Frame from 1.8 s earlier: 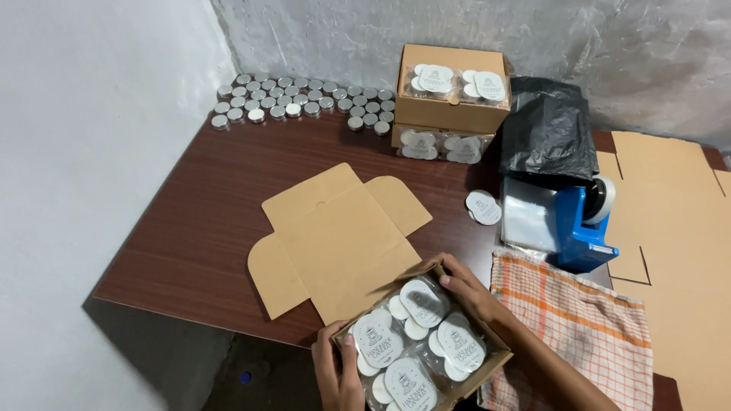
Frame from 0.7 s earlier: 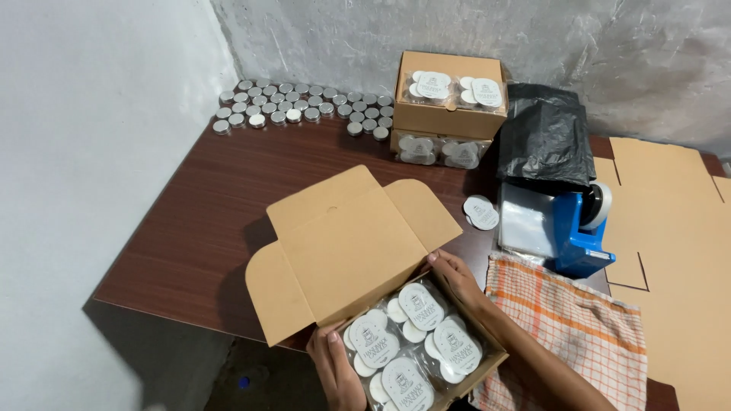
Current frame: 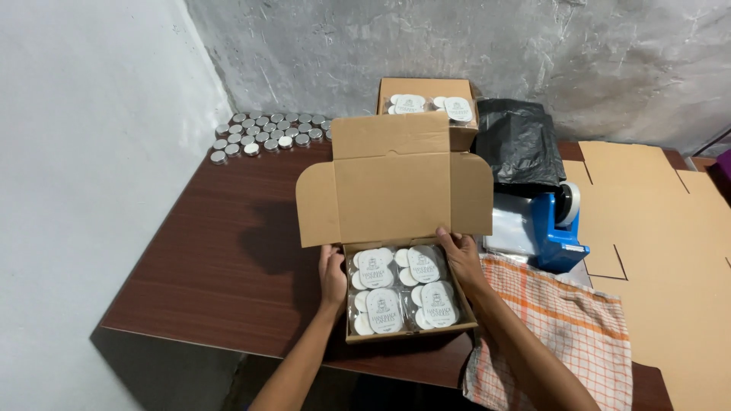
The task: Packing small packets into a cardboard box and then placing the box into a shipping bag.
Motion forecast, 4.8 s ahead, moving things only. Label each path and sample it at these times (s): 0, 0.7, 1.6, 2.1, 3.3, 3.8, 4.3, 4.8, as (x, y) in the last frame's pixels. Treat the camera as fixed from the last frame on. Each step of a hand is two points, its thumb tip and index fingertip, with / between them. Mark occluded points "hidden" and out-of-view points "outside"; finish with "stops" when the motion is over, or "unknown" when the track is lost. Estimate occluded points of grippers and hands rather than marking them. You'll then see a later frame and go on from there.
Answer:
brown cardboard box of candle packets: (402, 280) (407, 276) (414, 279) (414, 279) (414, 288) (416, 298) (415, 284) (412, 283)
left hand: (343, 258)/(329, 239) (360, 277)/(344, 230) (358, 282)/(350, 234) (357, 278)/(353, 233) (356, 296)/(355, 243) (369, 363)/(342, 296) (362, 329)/(345, 283) (357, 326)/(356, 303)
right hand: (436, 225)/(430, 228) (471, 251)/(457, 231) (469, 265)/(457, 243) (473, 265)/(454, 246) (476, 302)/(459, 250) (511, 363)/(466, 289) (470, 307)/(478, 263) (462, 317)/(469, 292)

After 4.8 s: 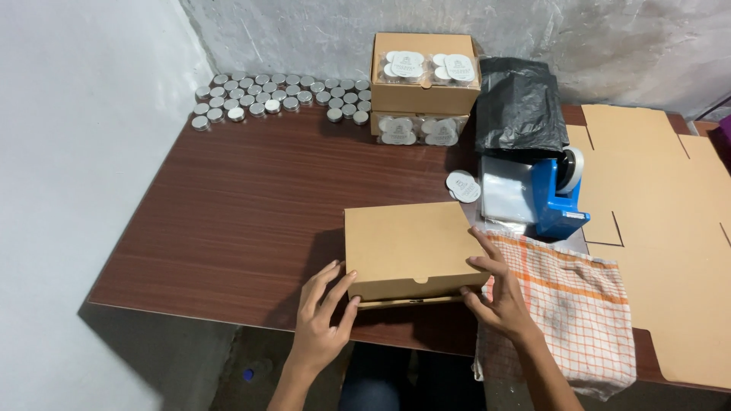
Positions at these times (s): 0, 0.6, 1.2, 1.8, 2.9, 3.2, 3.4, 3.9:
brown cardboard box of candle packets: (413, 253) (411, 252) (408, 252) (407, 250) (401, 169) (405, 158) stops
left hand: (356, 298)/(355, 274) (368, 314)/(367, 284) (371, 314)/(371, 292) (366, 306)/(370, 296) (361, 210)/(362, 189) (367, 194)/(369, 174) (366, 193)/(370, 170) (354, 189)/(338, 159)
right hand: (463, 287)/(471, 262) (448, 311)/(457, 266) (447, 307)/(449, 271) (447, 299)/(442, 273) (432, 216)/(429, 185) (436, 203)/(434, 172) (433, 211)/(433, 172) (497, 147)/(500, 134)

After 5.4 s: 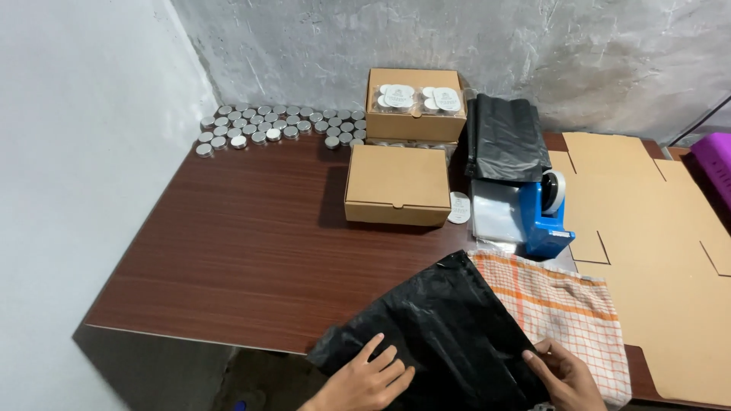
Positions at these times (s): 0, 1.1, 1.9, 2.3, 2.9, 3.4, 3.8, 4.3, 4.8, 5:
brown cardboard box of candle packets: (397, 184) (397, 184) (395, 187) (392, 188) (435, 218) (437, 315) (431, 315) (437, 291) (426, 305) (404, 313)
black plastic shipping bag: (432, 337) (356, 294) (315, 268) (312, 264) (291, 254) (307, 248) (303, 249) (306, 251) (305, 247) (292, 247)
left hand: (399, 375)/(411, 371) (409, 358)/(395, 318) (354, 337)/(353, 318) (357, 334)/(351, 319) (329, 296)/(330, 293) (339, 296)/(337, 290) (347, 304)/(345, 296) (352, 315)/(353, 296) (361, 313)/(366, 301) (359, 334)/(355, 318)
right hand: (527, 354)/(530, 358) (455, 269)/(481, 246) (422, 246)/(439, 165) (421, 239)/(429, 169) (493, 277)/(483, 206) (512, 369)/(474, 286) (502, 377)/(471, 290) (483, 362)/(481, 283) (439, 376)/(460, 305) (457, 398)/(463, 302)

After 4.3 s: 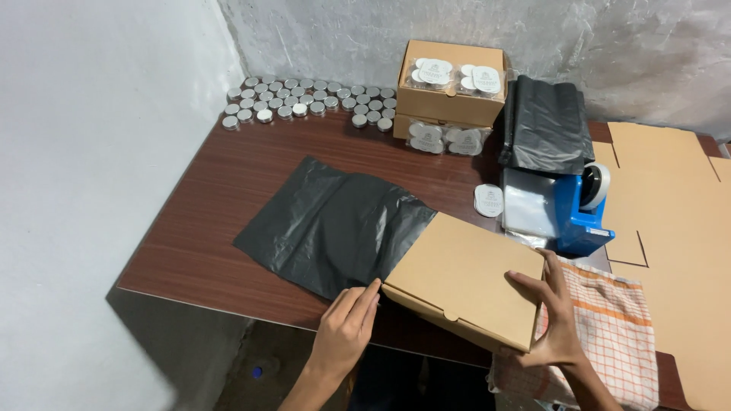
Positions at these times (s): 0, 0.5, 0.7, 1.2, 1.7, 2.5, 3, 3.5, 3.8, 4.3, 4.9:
brown cardboard box of candle packets: (466, 281) (452, 294) (430, 301) (432, 306) (430, 328) (425, 323) (422, 327) hidden hidden hidden hidden
black plastic shipping bag: (333, 231) (332, 228) (318, 227) (318, 230) (389, 222) (405, 228) (403, 236) (409, 240) (408, 236) stops
left hand: (376, 298)/(378, 279) (385, 296)/(391, 285) (382, 317)/(378, 301) (405, 335)/(347, 313) (365, 323)/(358, 294) (418, 377)/(347, 304) (402, 355)/(354, 288) (391, 307)/(345, 261) (379, 289)/(366, 274) (373, 302)/(377, 243) (376, 282)/(380, 231)
right hand: (507, 355)/(511, 275) (459, 365)/(487, 297) (478, 389)/(490, 293) (461, 236)/(420, 221) (487, 270)/(462, 287) (461, 372)/(472, 289) (448, 347)/(463, 271) (442, 318)/(470, 244) (458, 293)/(452, 249) (454, 278)/(442, 228) (453, 266)/(442, 217)

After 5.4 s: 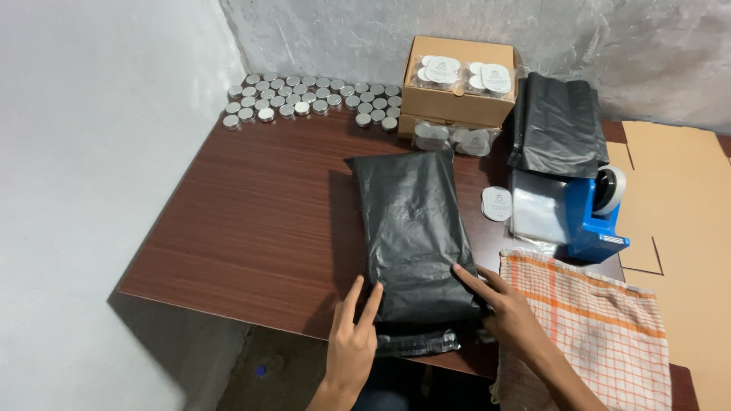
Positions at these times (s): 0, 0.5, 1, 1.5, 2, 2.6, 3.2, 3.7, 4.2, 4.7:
black plastic shipping bag: (415, 245) (418, 259) (414, 253) (414, 226) (419, 223) (413, 214) stops
piece of clear tape: hidden hidden hidden hidden hidden hidden hidden (620, 224) (619, 240) (617, 246)
left hand: (359, 314)/(379, 286) (338, 358)/(349, 340) (365, 311)/(372, 314) (361, 278)/(343, 305) (368, 269)/(367, 286) (357, 265)/(358, 240) (410, 274)/(400, 250) (403, 270)/(400, 252) (400, 270)/(399, 251) (413, 276)/(404, 245)
right hand: (501, 317)/(457, 269) (522, 317)/(504, 303) (487, 283)/(467, 280) (493, 263)/(493, 279) (500, 241)/(501, 249) (474, 210)/(477, 225) (557, 204)/(555, 205) (627, 222)/(613, 229) (623, 237)/(620, 243) (621, 245)/(620, 249)

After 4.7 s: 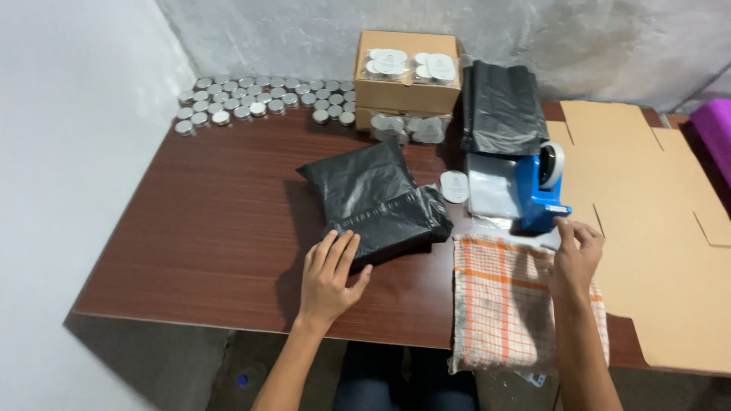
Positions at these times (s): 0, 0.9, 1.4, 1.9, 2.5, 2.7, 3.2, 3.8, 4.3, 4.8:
black plastic shipping bag: (372, 205) (365, 202) (366, 202) (362, 203) (368, 201) (372, 211) (372, 286) (390, 329) (395, 257) (392, 248)
piece of clear tape: (556, 221) (376, 209) (377, 208) (373, 205) hidden hidden hidden hidden hidden hidden
left hand: (371, 266)/(359, 238) (397, 276)/(376, 222) (393, 275)/(375, 222) (391, 277)/(375, 224) (381, 280)/(375, 224) (354, 294)/(358, 233) (327, 378)/(310, 310) (305, 369)/(318, 346) (341, 225)/(342, 235) (338, 209)/(336, 226)
right hand: (559, 220)/(559, 224) (380, 207)/(378, 204) (381, 206)/(393, 187) (387, 209)/(379, 202) (384, 217)/(380, 194) (393, 245)/(385, 211) (440, 375)/(414, 291) (479, 354)/(458, 340) (446, 231)/(451, 211) (432, 210)/(442, 220)

